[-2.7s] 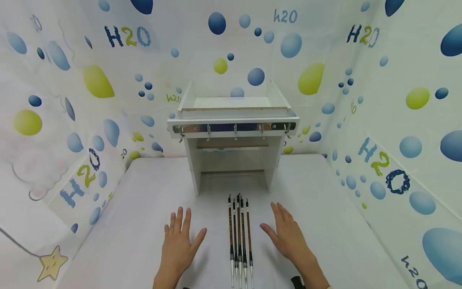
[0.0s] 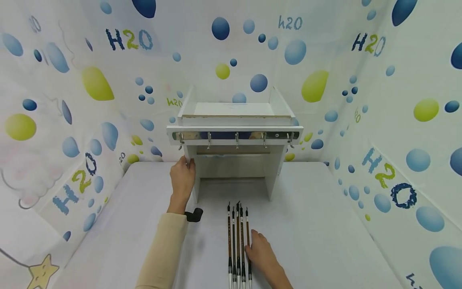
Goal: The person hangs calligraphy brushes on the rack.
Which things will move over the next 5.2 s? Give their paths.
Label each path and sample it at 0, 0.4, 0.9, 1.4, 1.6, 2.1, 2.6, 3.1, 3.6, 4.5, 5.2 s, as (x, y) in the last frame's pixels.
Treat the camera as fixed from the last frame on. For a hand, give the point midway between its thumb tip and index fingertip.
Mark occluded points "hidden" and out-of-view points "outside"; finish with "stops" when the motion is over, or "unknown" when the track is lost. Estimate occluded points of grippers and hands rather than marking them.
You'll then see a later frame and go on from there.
slim brown calligraphy brush: (248, 248) (249, 248) (249, 250) (251, 249) (251, 246) (256, 235) (260, 223) (268, 210) (275, 200) (286, 188) (286, 186)
right hand: (244, 238) (241, 243) (243, 247) (245, 243) (245, 240) (250, 228) (254, 221) (262, 212) (269, 204) (279, 193) (280, 191)

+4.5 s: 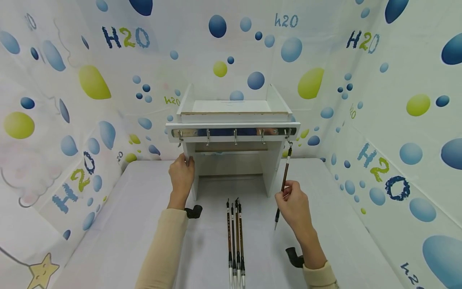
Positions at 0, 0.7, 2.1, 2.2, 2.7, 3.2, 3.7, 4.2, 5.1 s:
slim brown calligraphy brush: (284, 184) (284, 181) (282, 173) (282, 172) stops
right hand: (277, 189) (278, 186) (275, 179) (275, 178) (274, 175) (274, 175) (274, 174) (266, 181) (245, 207)

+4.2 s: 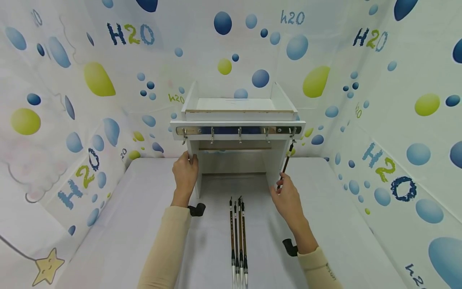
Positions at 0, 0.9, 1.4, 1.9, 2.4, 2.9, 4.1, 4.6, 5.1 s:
dark brown calligraphy brush: (245, 242) (245, 242) (245, 242) (245, 242) (244, 242) (243, 242) (249, 229) (254, 220) (257, 210)
right hand: (270, 180) (248, 205) (243, 214) (240, 222) (238, 225) (238, 225) (244, 209) (247, 202) (250, 195)

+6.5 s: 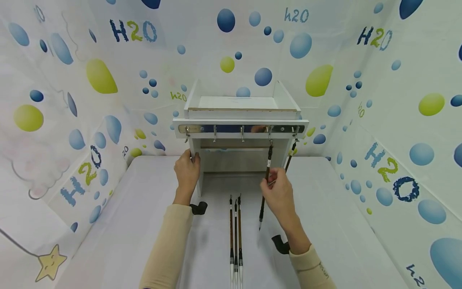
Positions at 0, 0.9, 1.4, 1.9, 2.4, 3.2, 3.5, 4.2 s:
dark brown calligraphy brush: (266, 185) (266, 182) (265, 181) (265, 176) (265, 172) stops
right hand: (261, 176) (261, 174) (260, 174) (259, 172) (259, 171) (258, 169) (258, 172) (248, 190)

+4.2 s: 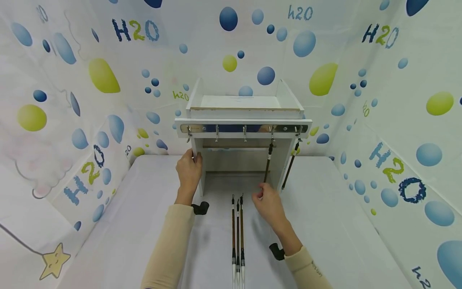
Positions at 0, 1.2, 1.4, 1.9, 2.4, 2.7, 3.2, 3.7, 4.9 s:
long brown calligraphy brush: (243, 240) (243, 240) (243, 240) (242, 240) (241, 239) (240, 238) (242, 236) (243, 228) (244, 206)
right hand: (250, 190) (239, 214) (238, 215) (236, 219) (235, 221) (234, 221) (235, 214) (236, 207) (237, 188)

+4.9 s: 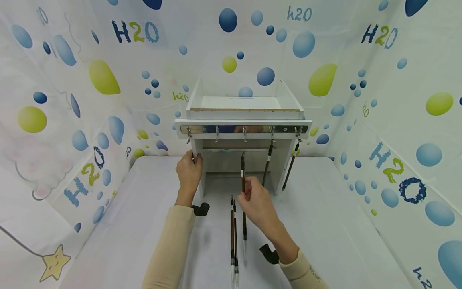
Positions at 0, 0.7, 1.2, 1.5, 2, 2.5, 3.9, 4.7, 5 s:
long brown calligraphy brush: (244, 206) (245, 196) (245, 195) (246, 195) (247, 194) (247, 192) (244, 176) stops
right hand: (237, 188) (239, 179) (240, 177) (241, 177) (241, 177) (241, 175) (239, 173) (239, 173) (241, 169)

